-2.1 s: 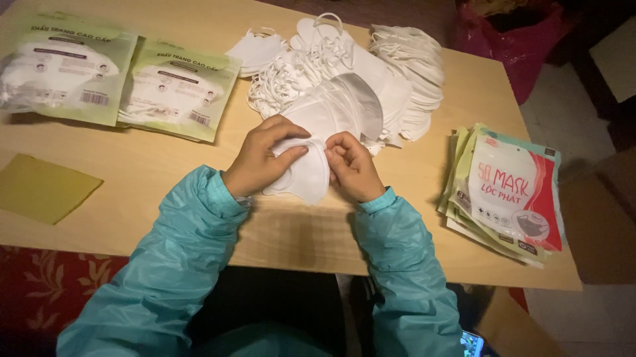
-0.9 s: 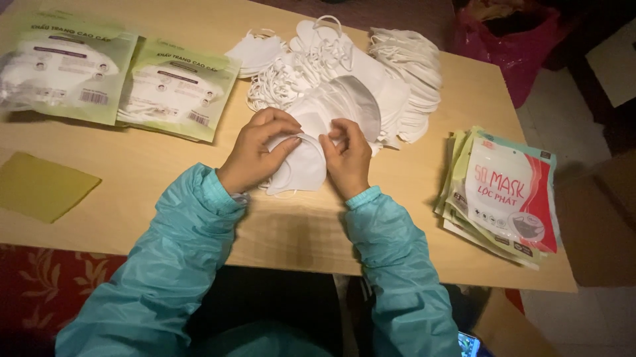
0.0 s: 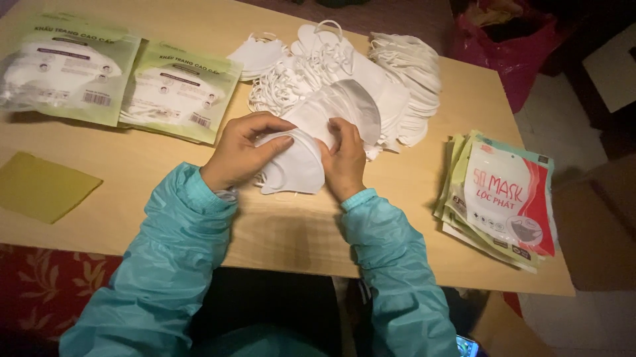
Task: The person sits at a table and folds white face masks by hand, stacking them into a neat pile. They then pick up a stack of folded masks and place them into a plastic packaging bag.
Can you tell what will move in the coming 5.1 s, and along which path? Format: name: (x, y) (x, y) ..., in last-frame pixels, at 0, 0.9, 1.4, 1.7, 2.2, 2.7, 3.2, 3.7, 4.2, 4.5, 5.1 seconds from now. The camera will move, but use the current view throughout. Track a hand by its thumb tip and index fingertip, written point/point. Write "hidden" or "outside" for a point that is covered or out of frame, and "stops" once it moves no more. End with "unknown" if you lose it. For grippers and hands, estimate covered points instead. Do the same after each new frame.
stack of folded white face masks: (293, 163) (289, 168) (291, 161) (293, 160) (292, 168) (286, 174) (291, 170) (293, 168) stops
left hand: (291, 140)/(293, 127) (288, 142)/(289, 110) (290, 144)/(289, 133) (296, 143)/(297, 136) (285, 140)/(282, 129) (285, 143)/(289, 130) (293, 144)/(298, 131) (292, 143)/(298, 134) (290, 142)/(295, 135) (289, 139)/(291, 130) (287, 135)/(289, 113)
right hand: (317, 142)/(332, 121) (319, 140)/(336, 120) (326, 140)/(330, 137) (322, 146)/(328, 141) (321, 166)/(318, 151) (327, 151)/(323, 145) (327, 142)/(328, 129) (317, 144)/(324, 132) (308, 151)/(323, 137) (314, 147)/(315, 141) (325, 139)/(338, 124)

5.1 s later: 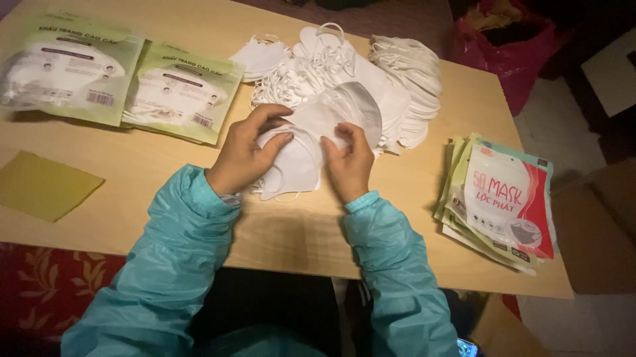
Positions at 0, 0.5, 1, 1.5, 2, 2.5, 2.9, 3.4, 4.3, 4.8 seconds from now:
stack of folded white face masks: (292, 163) (292, 168) (293, 168) (292, 168) (293, 169) (295, 164) (259, 107) (257, 110) (295, 156) (289, 156)
left hand: (288, 135)/(291, 112) (293, 138)/(296, 134) (293, 142)/(297, 137) (293, 142)/(296, 123) (294, 141)/(298, 134) (310, 174)/(303, 113) (239, 95)/(203, 53) (249, 100)/(250, 89) (294, 132)/(291, 133) (293, 131)/(290, 133)
right hand: (325, 139)/(338, 125) (318, 148)/(316, 143) (336, 135)/(349, 121) (332, 135)/(338, 132) (324, 143)/(324, 137) (310, 166)/(316, 147) (327, 141)/(340, 125) (367, 131)/(366, 127) (336, 140)/(349, 133) (391, 130)/(398, 123)

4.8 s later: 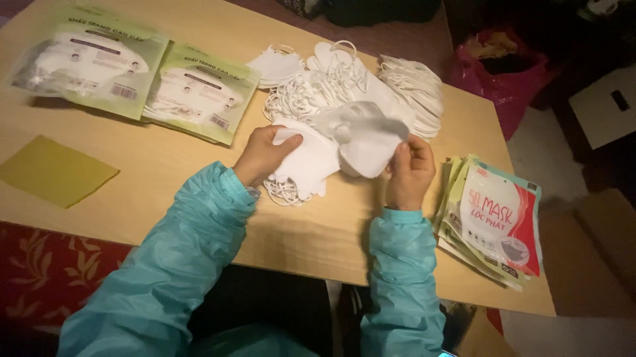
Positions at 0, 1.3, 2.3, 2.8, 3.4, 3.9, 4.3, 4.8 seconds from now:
left hand: (307, 137)/(303, 139) (301, 137)/(299, 107) (286, 127)/(297, 120) (311, 148)/(311, 143) (290, 130)/(302, 124) (310, 147)/(308, 143) (303, 136)/(300, 134) (297, 139)/(297, 107)
right hand: (399, 144)/(406, 138) (357, 149)/(362, 147) (409, 145)/(413, 143) (353, 146)/(363, 139) (415, 147)/(416, 141) (351, 148)/(353, 145) (363, 151)/(378, 141) (359, 155)/(369, 148)

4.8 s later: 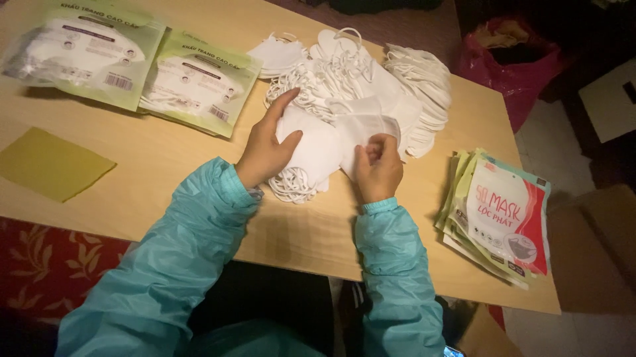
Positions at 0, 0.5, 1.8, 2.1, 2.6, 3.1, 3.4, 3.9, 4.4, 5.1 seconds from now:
stack of folded white face masks: (307, 152) (308, 163) (312, 172) (311, 159) (311, 156) (315, 170) (310, 154) (300, 157) (308, 156) (309, 157)
single white face mask: hidden hidden hidden (363, 118) (363, 118) (363, 118) (363, 118) (363, 118) (363, 118) (334, 154)
left hand: (298, 131)/(298, 98) (312, 131)/(311, 133) (319, 146)/(318, 138) (299, 131)/(302, 122) (297, 131)/(306, 107) (317, 146)/(315, 136) (297, 127)/(296, 123) (300, 125)/(299, 125) (299, 131)/(295, 123) (295, 124)/(308, 105)
right hand: (362, 148)/(373, 141) (353, 147)/(357, 140) (336, 151)/(340, 146) (370, 148)/(386, 160) (412, 137)/(417, 138) (344, 148)/(349, 145) (382, 144)/(402, 139) (372, 148)/(379, 146) (366, 142)/(386, 134) (364, 143)/(368, 142)

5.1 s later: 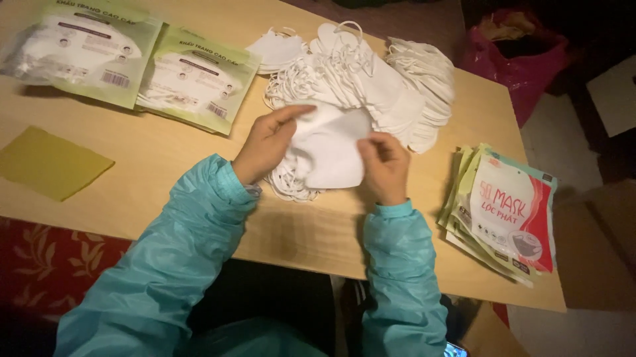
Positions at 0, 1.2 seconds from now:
stack of folded white face masks: (308, 154) (344, 148)
left hand: (293, 120)/(306, 101) (269, 106)/(249, 72)
right hand: (364, 139)/(368, 138) (337, 146)/(376, 117)

